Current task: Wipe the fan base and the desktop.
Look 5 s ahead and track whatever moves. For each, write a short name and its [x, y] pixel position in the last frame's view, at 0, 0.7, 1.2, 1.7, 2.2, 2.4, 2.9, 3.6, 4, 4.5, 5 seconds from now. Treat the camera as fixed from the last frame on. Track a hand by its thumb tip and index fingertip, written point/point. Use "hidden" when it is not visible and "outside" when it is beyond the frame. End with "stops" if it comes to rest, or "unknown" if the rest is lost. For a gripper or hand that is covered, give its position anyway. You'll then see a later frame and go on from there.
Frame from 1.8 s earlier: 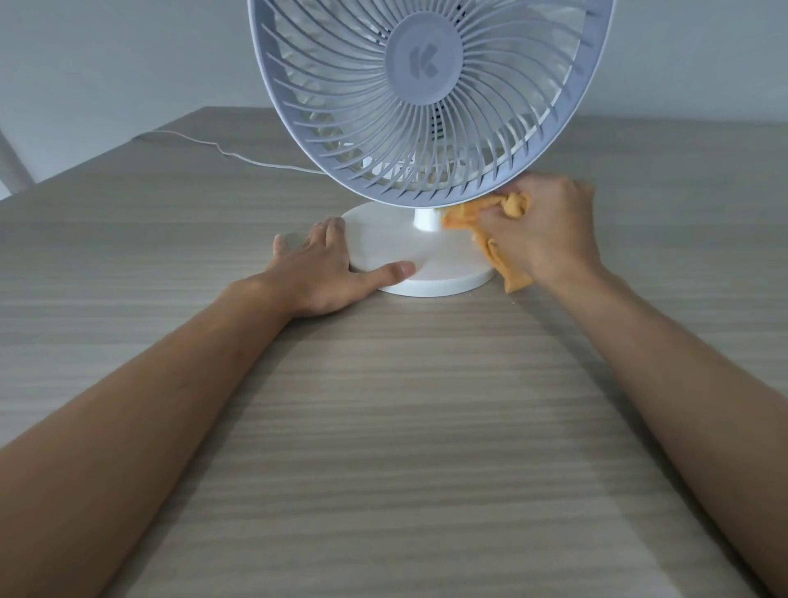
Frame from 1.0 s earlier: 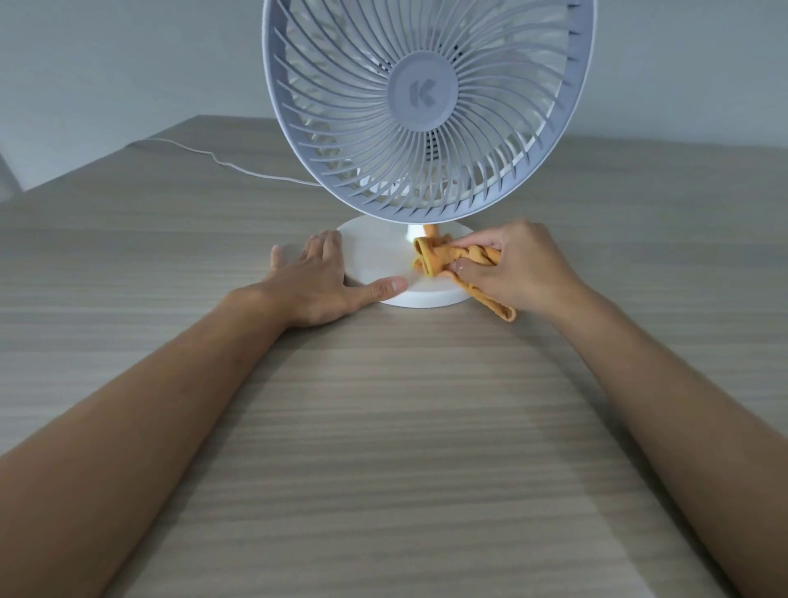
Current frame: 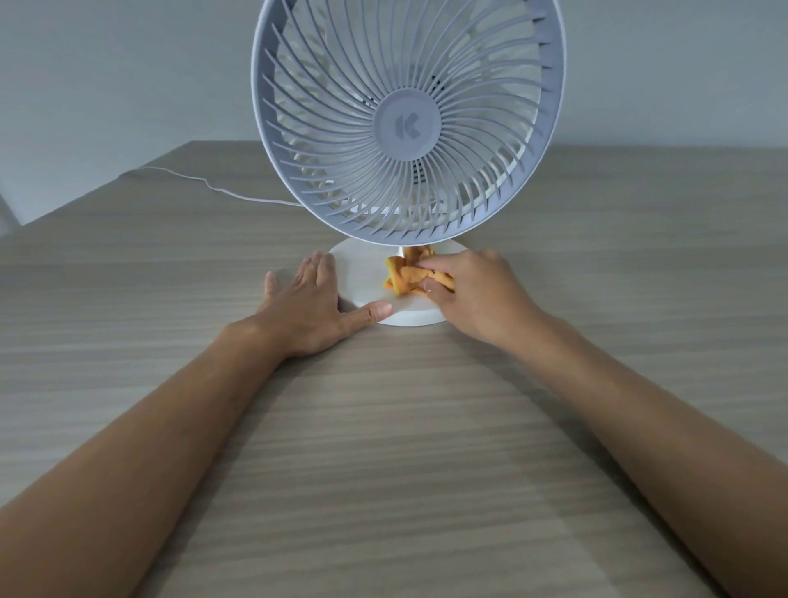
orange cloth rag: [414, 275] [451, 292] [374, 255] [371, 250] [389, 277] [413, 282] [373, 285] [434, 284] [522, 243] [440, 284] [455, 254]
left hand: [391, 307]/[334, 253] [439, 309]/[449, 265] [351, 259]/[351, 235] [343, 246]/[345, 235] [366, 291]/[390, 264] [400, 302]/[416, 262] [333, 276]/[342, 250] [341, 281]/[345, 262] [344, 282]/[344, 260] [370, 297]/[348, 260] [375, 299]/[348, 259]
right hand: [424, 276]/[410, 261] [488, 245]/[461, 266] [452, 290]/[460, 280] [459, 313]/[461, 275] [459, 315]/[465, 275] [468, 318]/[465, 268] [381, 289]/[378, 250] [447, 297]/[446, 283] [528, 233]/[530, 224] [439, 290]/[429, 284] [464, 241]/[461, 246]

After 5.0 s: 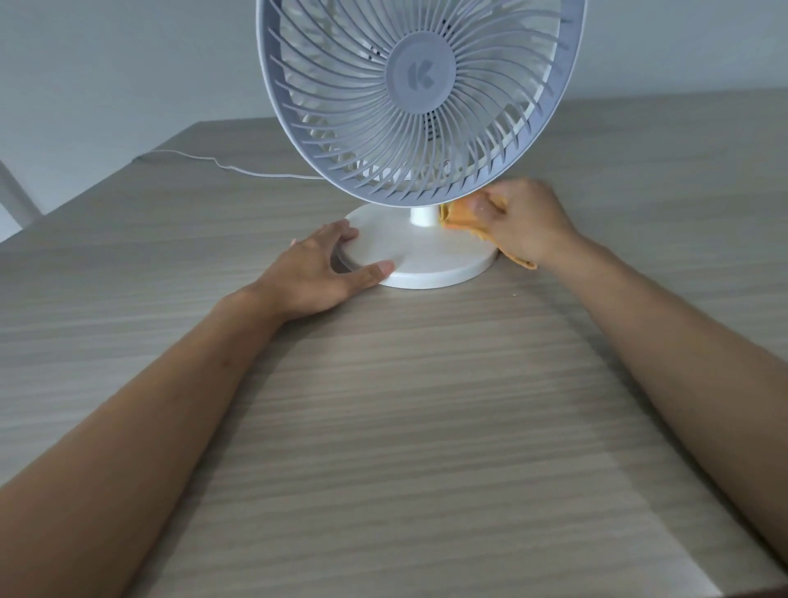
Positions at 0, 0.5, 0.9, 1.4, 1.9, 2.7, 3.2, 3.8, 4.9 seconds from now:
orange cloth rag: [468, 215] [392, 240] [436, 247] [419, 236] [386, 215] [445, 240] [434, 241] [542, 215] [426, 325]
left hand: [390, 262]/[360, 225] [394, 269]/[360, 227] [410, 259]/[389, 214] [435, 267]/[437, 233] [383, 207]/[382, 185] [454, 261]/[471, 248] [419, 271]/[435, 216] [434, 261]/[398, 221] [390, 251]/[375, 238]
right hand: [477, 200]/[474, 206] [407, 241]/[391, 245] [477, 197]/[445, 207] [481, 187]/[470, 242] [465, 274]/[462, 240] [462, 274]/[462, 248] [463, 248]/[452, 234] [549, 200]/[537, 181] [433, 342]/[440, 333]

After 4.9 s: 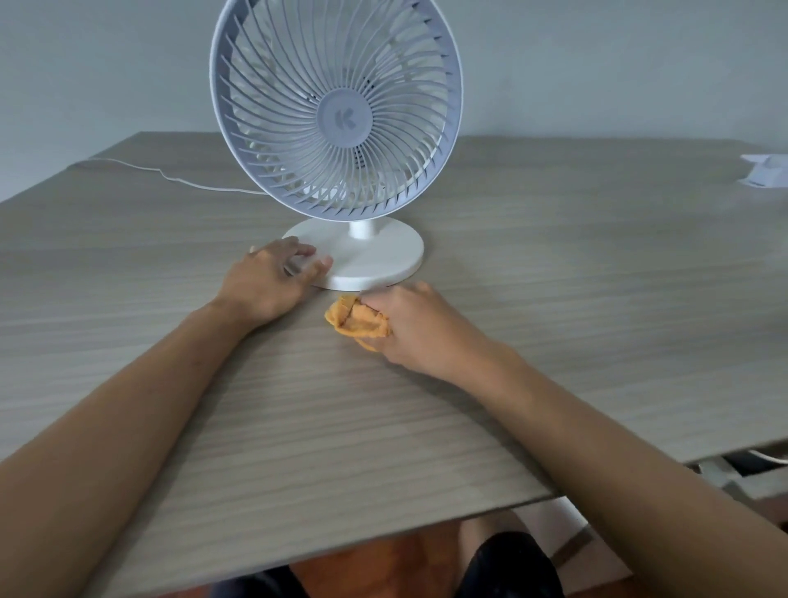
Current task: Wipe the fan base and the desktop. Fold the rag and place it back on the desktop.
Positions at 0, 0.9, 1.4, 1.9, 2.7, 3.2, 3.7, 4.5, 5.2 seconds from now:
orange cloth rag: [358, 321] [368, 317] [455, 293] [376, 333] [210, 272] [264, 329] [293, 370] [211, 255] [139, 301]
left hand: [329, 259]/[317, 248] [314, 243]/[310, 240] [307, 234]/[310, 245] [278, 233]/[288, 236] [145, 206]/[183, 217] [149, 213]/[205, 235] [176, 265]/[242, 295] [143, 171]/[137, 172] outside
right hand: [364, 334]/[371, 327] [395, 332]/[366, 307] [448, 308]/[459, 299] [373, 343]/[380, 329] [246, 265]/[239, 264] [297, 332]/[263, 323] [321, 378]/[294, 350] [201, 188]/[226, 151] [308, 301]/[287, 281]

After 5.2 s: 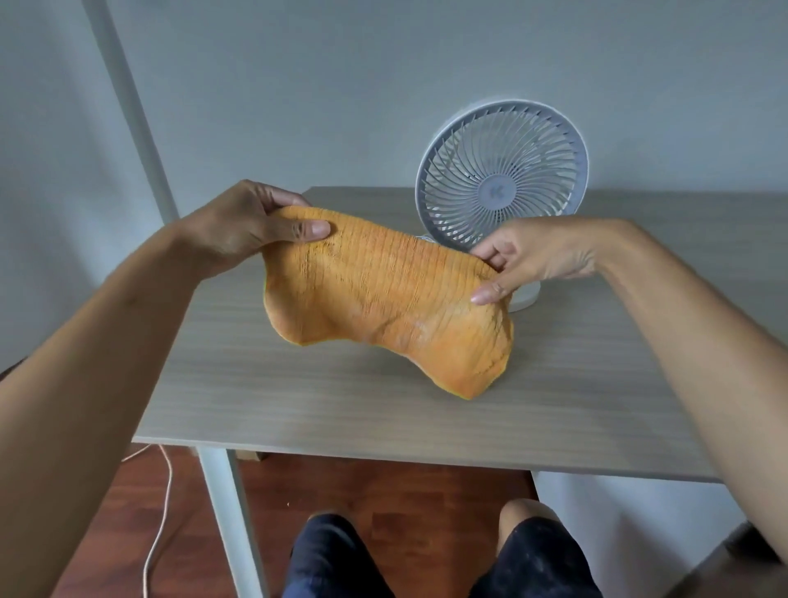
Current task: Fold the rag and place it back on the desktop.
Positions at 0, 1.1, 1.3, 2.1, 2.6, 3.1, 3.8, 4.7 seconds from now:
orange cloth rag: [392, 293] [413, 335] [411, 338] [416, 323] [403, 326] [396, 348] [405, 342] [388, 343]
left hand: [329, 230]/[328, 236] [390, 277]/[395, 284] [392, 275]/[395, 283] [390, 313]/[386, 294] [375, 309]/[373, 306] [362, 295]/[355, 276] [409, 353]/[387, 307] [385, 358]/[374, 307]
right hand: [478, 305]/[460, 293] [399, 276]/[411, 290] [405, 279]/[410, 292] [428, 274]/[421, 276] [436, 266]/[434, 265] [435, 295]/[432, 292] [420, 343]/[427, 316] [516, 340]/[521, 324]

